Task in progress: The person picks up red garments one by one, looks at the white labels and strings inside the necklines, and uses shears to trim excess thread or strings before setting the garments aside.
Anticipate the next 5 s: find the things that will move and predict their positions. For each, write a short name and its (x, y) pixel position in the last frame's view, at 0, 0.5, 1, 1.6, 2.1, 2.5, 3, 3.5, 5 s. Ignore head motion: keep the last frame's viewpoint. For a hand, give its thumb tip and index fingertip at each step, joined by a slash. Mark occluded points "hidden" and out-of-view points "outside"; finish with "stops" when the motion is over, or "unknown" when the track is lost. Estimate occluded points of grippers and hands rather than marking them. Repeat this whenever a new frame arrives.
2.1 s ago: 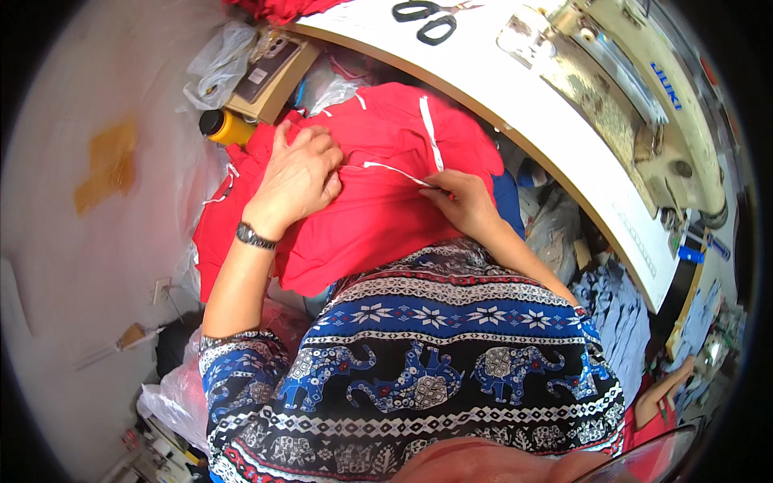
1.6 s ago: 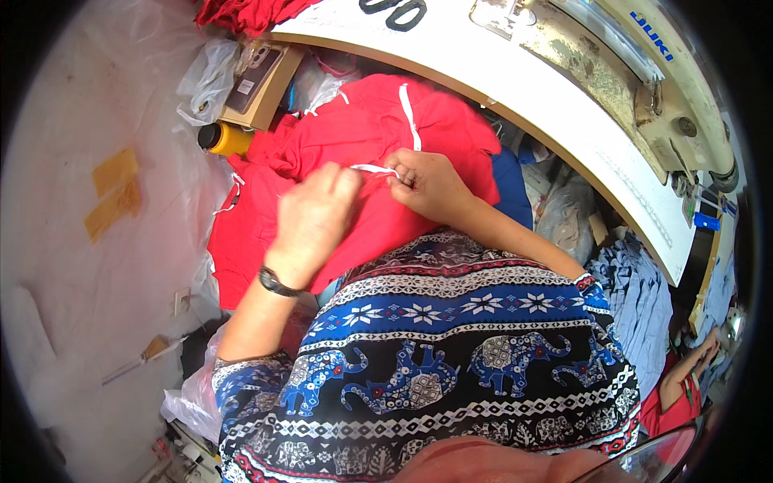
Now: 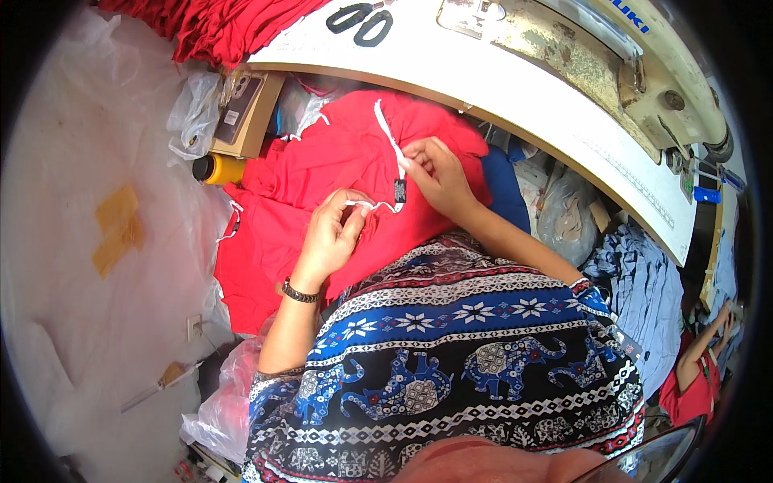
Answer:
red garment with white neck tape: (362, 175) (362, 175) (365, 175) (363, 175) (348, 185) (365, 178) (365, 173) (371, 171) (372, 177)
left hand: (363, 209)/(365, 208) (364, 204)/(362, 196) (361, 207)/(359, 202) (348, 196)/(331, 198) (314, 224)/(270, 207) (372, 186)/(339, 175) (382, 192)/(350, 186) (380, 192)/(348, 183) (389, 185)/(374, 166)
right hand: (397, 170)/(400, 161) (383, 194)/(375, 187) (385, 201)/(377, 201) (380, 203)/(372, 195) (399, 205)/(404, 196) (388, 221)/(387, 150) (380, 201)/(371, 178) (394, 202)/(384, 178) (402, 188)/(399, 189)

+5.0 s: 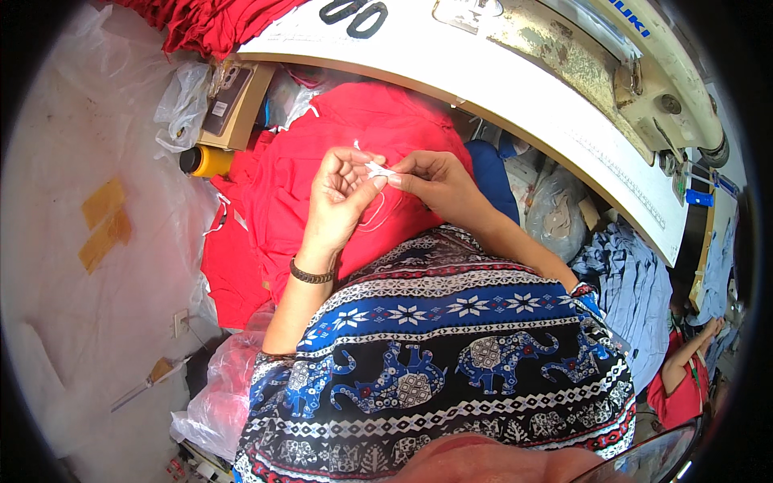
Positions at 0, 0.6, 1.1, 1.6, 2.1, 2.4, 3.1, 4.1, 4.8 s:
black-handled shears: (360, 12) (360, 12) (360, 12) (366, 16) (306, 208) (332, 215) (338, 215) (380, 13) (378, 7)
red garment with white neck tape: (362, 169) (365, 177) (372, 189) (362, 183) (356, 182) (342, 174) (345, 179) (365, 185) (388, 158)
left hand: (379, 177)/(365, 158) (367, 160)/(360, 159) (383, 143)/(366, 125) (343, 40)/(339, 28) (291, 248)/(294, 221) (314, 255)/(315, 221) (320, 249)/(323, 219) (385, 30)/(375, 9) (335, 114)/(339, 91)
right hand: (393, 181)/(390, 182) (392, 172)/(388, 177) (392, 171)/(382, 174) (405, 160)/(392, 162) (395, 163)/(383, 163) (390, 171)/(382, 170) (386, 179)/(378, 181) (411, 173)/(400, 169) (389, 170)/(380, 172)

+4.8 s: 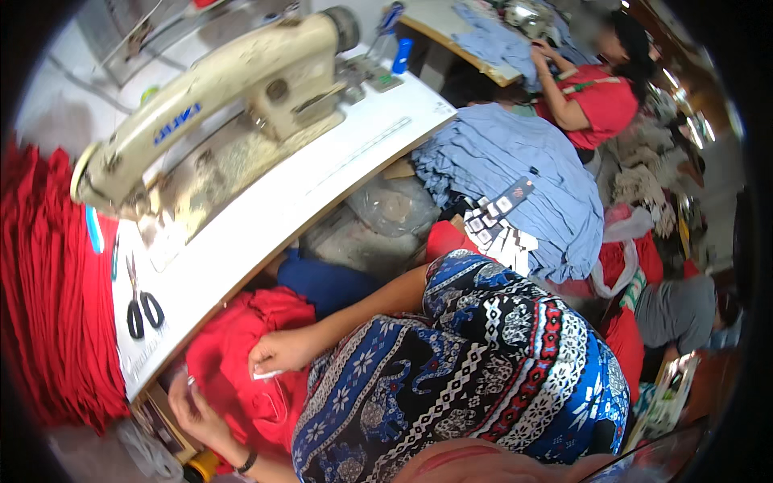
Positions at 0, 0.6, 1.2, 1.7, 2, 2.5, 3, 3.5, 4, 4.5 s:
red garment with white neck tape: (248, 368) (240, 375) (256, 430) (272, 380) (272, 390) (263, 394) stops
red garment with white neck tape: outside outside outside outside outside outside outside outside outside (248, 448)
left hand: (198, 385)/(183, 373) (216, 413)/(196, 406) (285, 407)/(247, 410) (234, 443)/(221, 438) (293, 443)/(278, 445) (291, 453)/(284, 450) (279, 475)/(282, 474) (281, 467)/(277, 469) outside (204, 390)/(189, 379)
right hand: (258, 373)/(258, 377) (274, 350)/(264, 343) (261, 356)/(231, 345) (251, 273)/(253, 275) (288, 264)/(285, 265) (300, 270)/(294, 270) (310, 273)/(302, 275) (305, 277)/(298, 277) (267, 320)/(252, 315) (293, 338)/(281, 338)

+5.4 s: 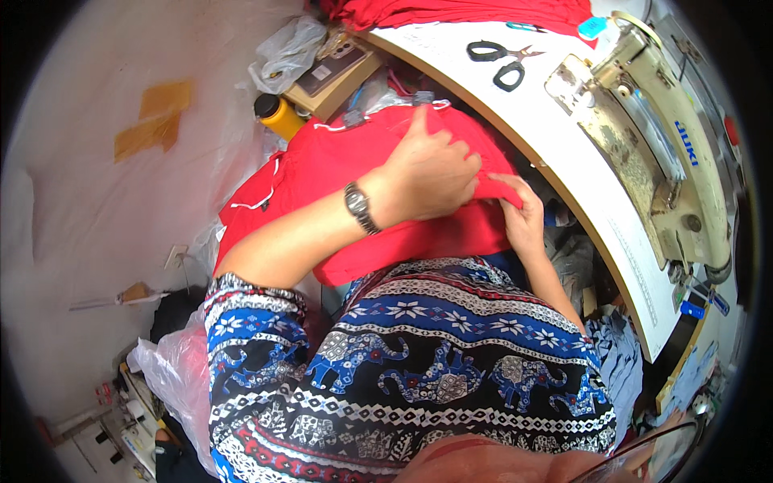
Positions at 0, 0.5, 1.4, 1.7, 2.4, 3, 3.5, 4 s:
red garment with white neck tape: (386, 193) (462, 93) (504, 141) (479, 188) (429, 180) (450, 183) (482, 185) (506, 179)
left hand: (452, 181)/(456, 160) (256, 125)/(260, 108) (257, 157)/(270, 129) (294, 250)/(314, 233) (437, 171)/(442, 160) (390, 207)/(384, 195) (407, 205)/(407, 196) (429, 200)/(430, 198)
right hand: (500, 194)/(490, 178) (560, 65)/(550, 50) (556, 94)/(554, 85) (549, 212)/(541, 198) (461, 183)/(459, 158) (472, 212)/(478, 192) (439, 203)/(442, 197) (453, 207)/(455, 203)

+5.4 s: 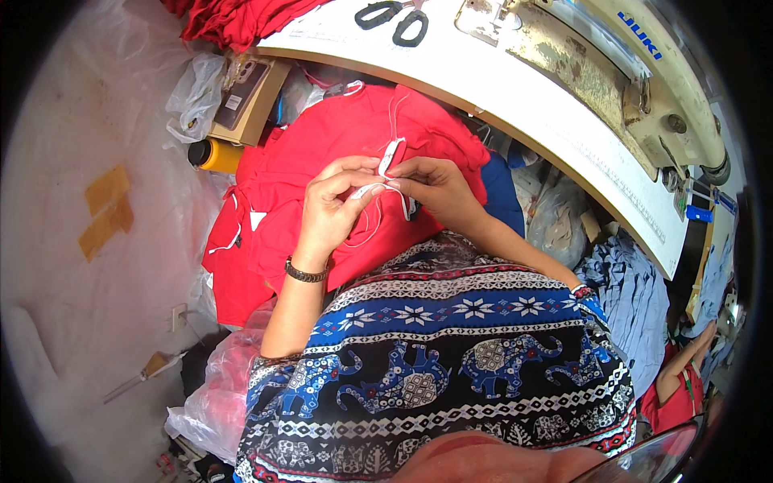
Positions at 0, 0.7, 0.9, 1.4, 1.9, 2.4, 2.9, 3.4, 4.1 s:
left hand: (380, 191)/(380, 182) (385, 199)/(383, 190) (385, 198)/(383, 190) (385, 196)/(381, 186) (372, 185)/(361, 183) (341, 171)/(323, 173) (384, 176)/(357, 157) (376, 173)/(351, 151) (381, 160)/(364, 142)
right hand: (395, 186)/(387, 178) (398, 187)/(381, 172) (399, 191)/(380, 178) (398, 185)/(388, 174) (397, 193)/(396, 182) (412, 185)/(419, 168) (374, 214)/(365, 163) (382, 184)/(382, 169) (392, 171)/(388, 172)

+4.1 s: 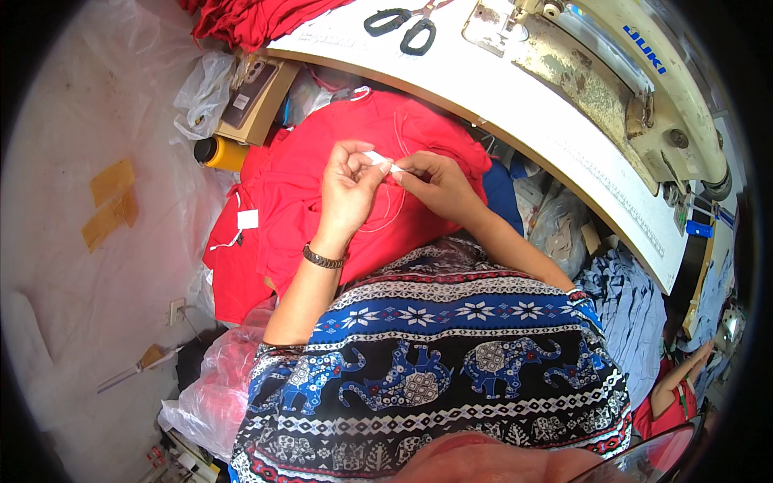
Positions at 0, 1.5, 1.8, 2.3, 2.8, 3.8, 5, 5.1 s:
black-handled shears: (412, 23) (337, 216) (345, 215) (330, 177) (410, 14) (427, 8) hidden hidden
red garment with white neck tape: (368, 181) (357, 188) (355, 189) (364, 198) (365, 199) (382, 203) (324, 239) (324, 239)
red garment with white neck tape: (233, 260) (233, 260) (233, 260) (233, 260) (233, 260) (233, 260) (267, 92) (239, 94)
left hand: (387, 164)/(371, 145) (316, 255)/(315, 228) (323, 247)/(325, 223) (325, 206)/(317, 193) (415, 54)/(401, 33) (305, 246)/(299, 233) (179, 175)/(172, 153) (139, 195)/(132, 166)
right hand: (397, 176)/(394, 176) (396, 178)/(384, 182) (393, 183)/(384, 190) (401, 179)/(389, 173) (429, 208)/(435, 205) (387, 172)/(375, 140) outside outside

